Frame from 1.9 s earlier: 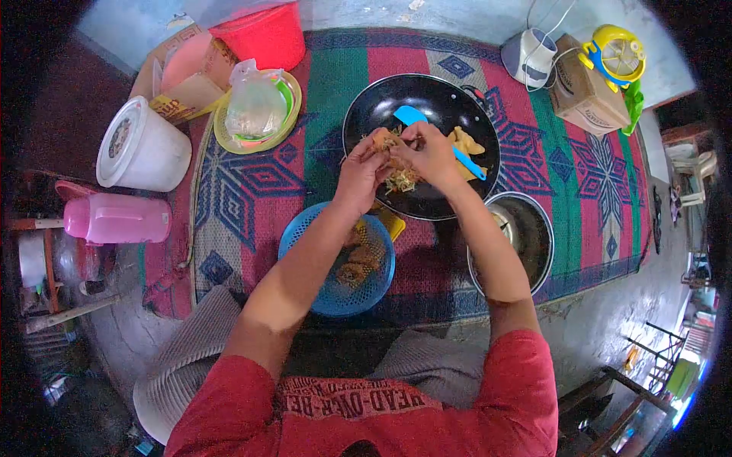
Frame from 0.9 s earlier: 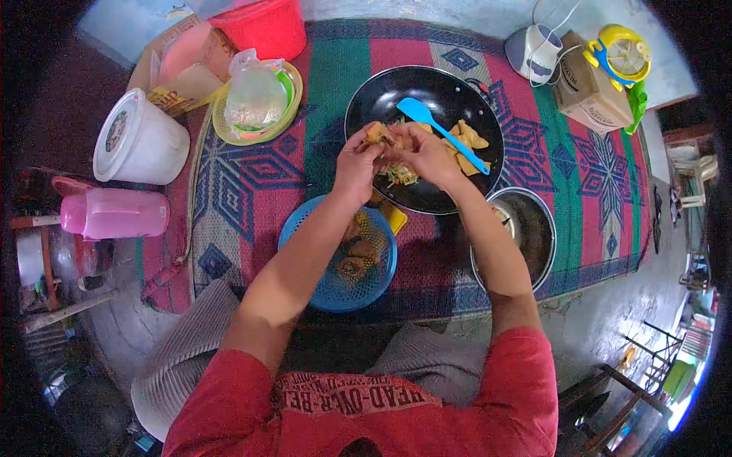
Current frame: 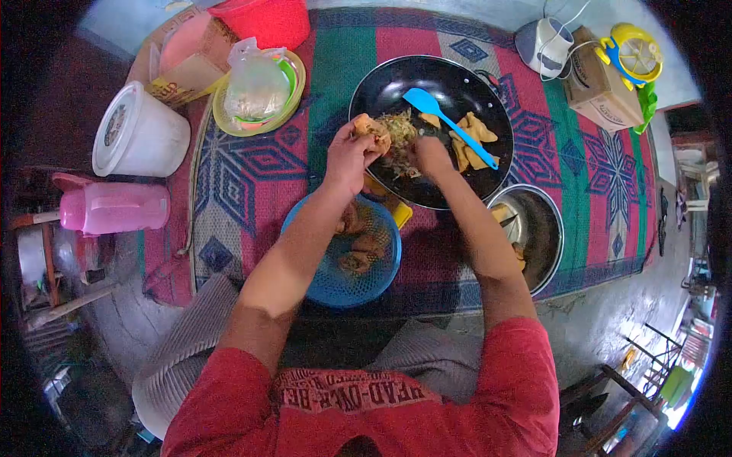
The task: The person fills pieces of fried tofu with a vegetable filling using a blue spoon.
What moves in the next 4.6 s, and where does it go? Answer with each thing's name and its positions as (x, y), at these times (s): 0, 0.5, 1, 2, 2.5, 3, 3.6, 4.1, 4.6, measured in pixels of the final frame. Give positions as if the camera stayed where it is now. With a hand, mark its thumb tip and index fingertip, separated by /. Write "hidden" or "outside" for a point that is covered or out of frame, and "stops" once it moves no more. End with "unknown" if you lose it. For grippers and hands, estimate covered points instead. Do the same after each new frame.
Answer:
fried tofu piece: (372, 133) (384, 133) (383, 129) (392, 132) (388, 132) (385, 135) (384, 136) (356, 203) (330, 254)
left hand: (372, 137)/(364, 117) (389, 143)/(383, 123) (384, 136)/(382, 119) (388, 138)/(390, 117) (383, 134)/(382, 115) (381, 137)/(382, 118) (391, 141)/(389, 119) (360, 204)/(370, 185) (321, 265)/(339, 256)
right hand: (413, 151)/(416, 148) (411, 130)/(408, 129) (402, 145)/(399, 138) (398, 133)/(403, 123) (392, 144)/(397, 122) (393, 145)/(394, 129) (398, 132)/(396, 125) (446, 131)/(447, 126) (464, 147)/(471, 148)

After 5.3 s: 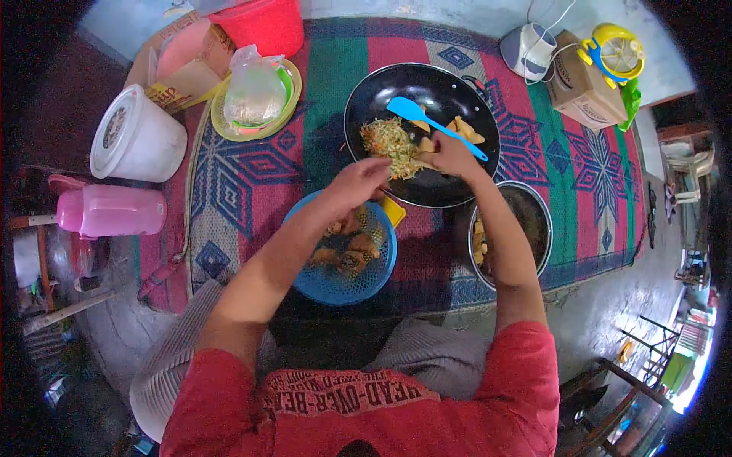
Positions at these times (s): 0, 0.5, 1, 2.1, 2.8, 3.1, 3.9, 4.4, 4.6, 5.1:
fried tofu piece: (427, 146) (384, 137) (375, 134) (372, 143) (381, 135) (381, 133) stops
left hand: (388, 177)/(391, 168) (384, 145)/(379, 129) (371, 138)/(370, 124) (365, 144)/(364, 130) (383, 142)/(380, 128) (382, 136)/(380, 125) (376, 134)/(373, 121) (374, 136)/(375, 124) (377, 137)/(378, 123) (372, 140)/(373, 128)
right hand: (427, 160)/(435, 145) (393, 153)/(396, 138) (409, 150)/(410, 145) (402, 165)/(405, 155) (396, 139)/(397, 133) (390, 143)/(391, 129) (393, 137)/(400, 132) (393, 140)/(391, 136) (398, 131)/(397, 126) (392, 137)/(389, 128)

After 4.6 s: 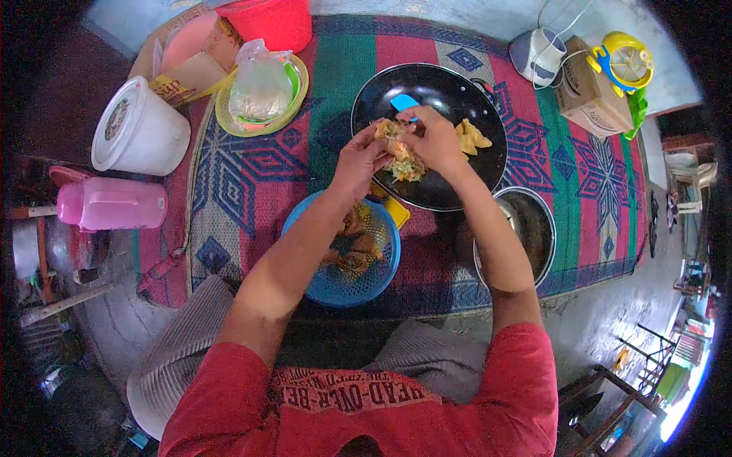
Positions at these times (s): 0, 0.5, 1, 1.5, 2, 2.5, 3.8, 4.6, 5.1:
fried tofu piece: (388, 134) (383, 134) (382, 131) (369, 138) (373, 139) (390, 137) (392, 137) (385, 135) (386, 136)
left hand: (385, 138)/(386, 124) (380, 141)/(381, 128) (380, 139)/(379, 123) (367, 141)/(363, 127) (374, 143)/(369, 129) (387, 142)/(384, 127) (393, 146)/(389, 127) (383, 142)/(382, 123) (382, 141)/(384, 127)
right hand: (407, 133)/(406, 127) (400, 139)/(398, 129) (393, 140)/(397, 135) (406, 166)/(408, 159) (421, 150)/(421, 149) (401, 143)/(406, 141) (391, 140)/(396, 135) (396, 138)/(395, 131) (391, 139)/(395, 138)

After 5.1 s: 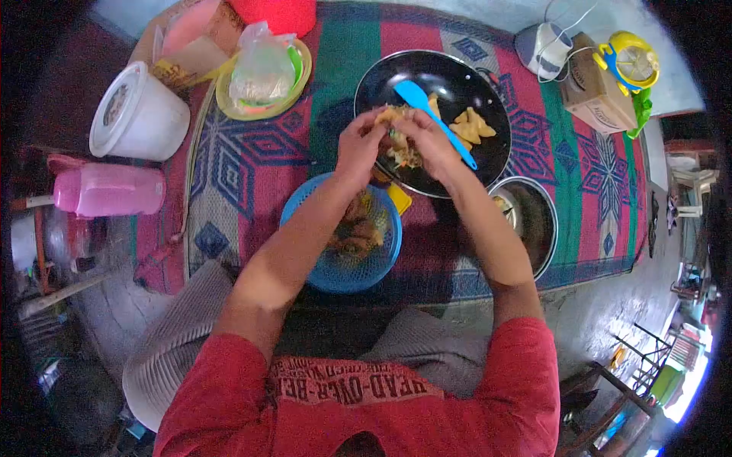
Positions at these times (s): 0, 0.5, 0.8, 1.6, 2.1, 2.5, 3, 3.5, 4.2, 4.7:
fried tofu piece: (391, 119) (376, 119) (337, 189) (318, 225) (316, 223) (316, 223) (316, 223) (316, 223) hidden hidden
fried tofu piece: (433, 105) (433, 105) (433, 105) (433, 105) (435, 97) (396, 113) (403, 116) (387, 117) (390, 123) (389, 127)
blue plastic spoon: (436, 120) (436, 120) (435, 122) (428, 97) stops
left hand: (387, 124)/(388, 111) (373, 124)/(377, 109) (340, 191)/(350, 181) (312, 236)/(323, 221) (334, 177)/(340, 163) (403, 119)/(399, 107) (398, 122)/(396, 109) (379, 121)/(378, 106) (385, 124)/(382, 112) (385, 127)/(383, 113)
right hand: (396, 123)/(399, 122) (384, 130)/(389, 121) (447, 130)/(451, 127) (441, 116)/(447, 115) (433, 106)/(444, 100) (400, 131)/(410, 109) (410, 127)/(409, 117) (419, 160)/(429, 146) (411, 160)/(421, 155) (420, 155)/(423, 155)

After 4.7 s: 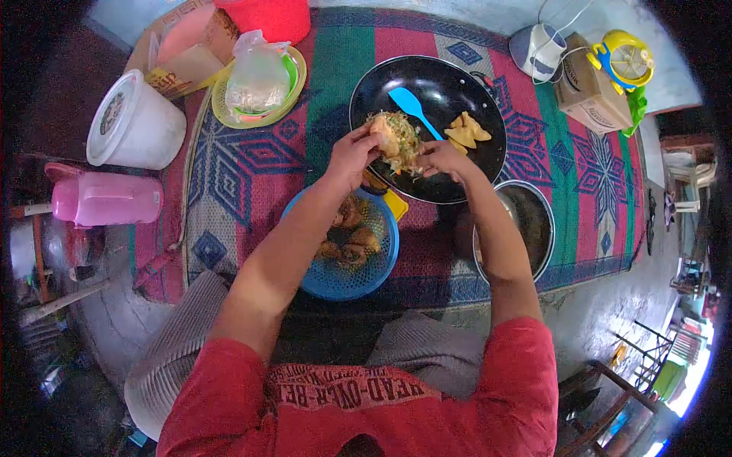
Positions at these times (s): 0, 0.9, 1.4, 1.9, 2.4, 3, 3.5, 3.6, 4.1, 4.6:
fried tofu piece: (384, 135) (388, 130) (389, 119) (396, 123) (395, 125) (400, 125) (400, 122) (400, 122) (409, 105) (411, 104)
left hand: (380, 134)/(378, 120) (387, 134)/(384, 123) (386, 130)/(384, 117) (390, 131)/(387, 118) (389, 133)/(389, 119) (395, 134)/(394, 118) (394, 127)/(392, 113) (395, 129)/(394, 114) (407, 110)/(403, 97) (404, 108)/(405, 96)
right hand: (415, 161)/(418, 161) (402, 142)/(400, 127) (402, 144)/(394, 129) (411, 133)/(409, 121) (412, 136)/(409, 122) (407, 133)/(405, 131) (404, 135)/(404, 123) (403, 133)/(406, 122) (410, 107)/(411, 103) (404, 114)/(413, 101)

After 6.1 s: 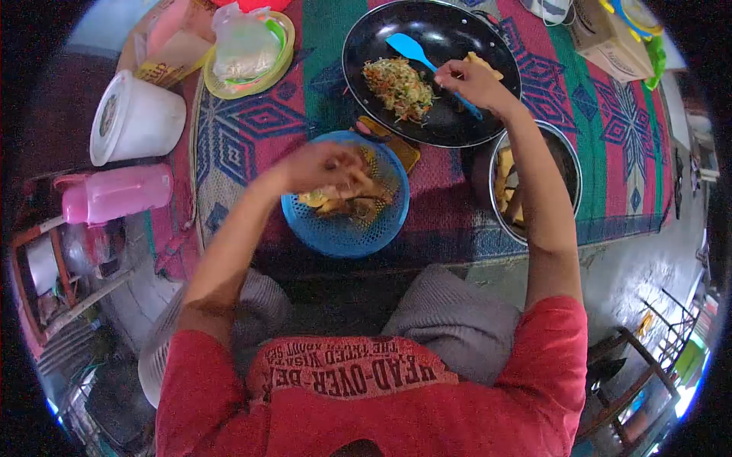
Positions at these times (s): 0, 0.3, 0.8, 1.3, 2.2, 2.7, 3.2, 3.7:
fried tofu piece: hidden hidden (467, 72) (465, 69) (386, 61) (380, 65) (369, 67) (366, 69)
left hand: (348, 181)/(357, 164) (350, 195)/(352, 186) (347, 188)/(342, 185) (387, 124)/(386, 122) (388, 69)/(384, 53) (381, 71)/(376, 58) (368, 69)/(363, 55) (365, 70)/(361, 57)
right hand: (439, 78)/(442, 77) (468, 72)/(470, 71) (470, 75)/(479, 62) (465, 70)/(470, 60) (399, 76)/(396, 64) (395, 71)/(393, 70) (406, 109)/(417, 91) (414, 112)/(417, 99)

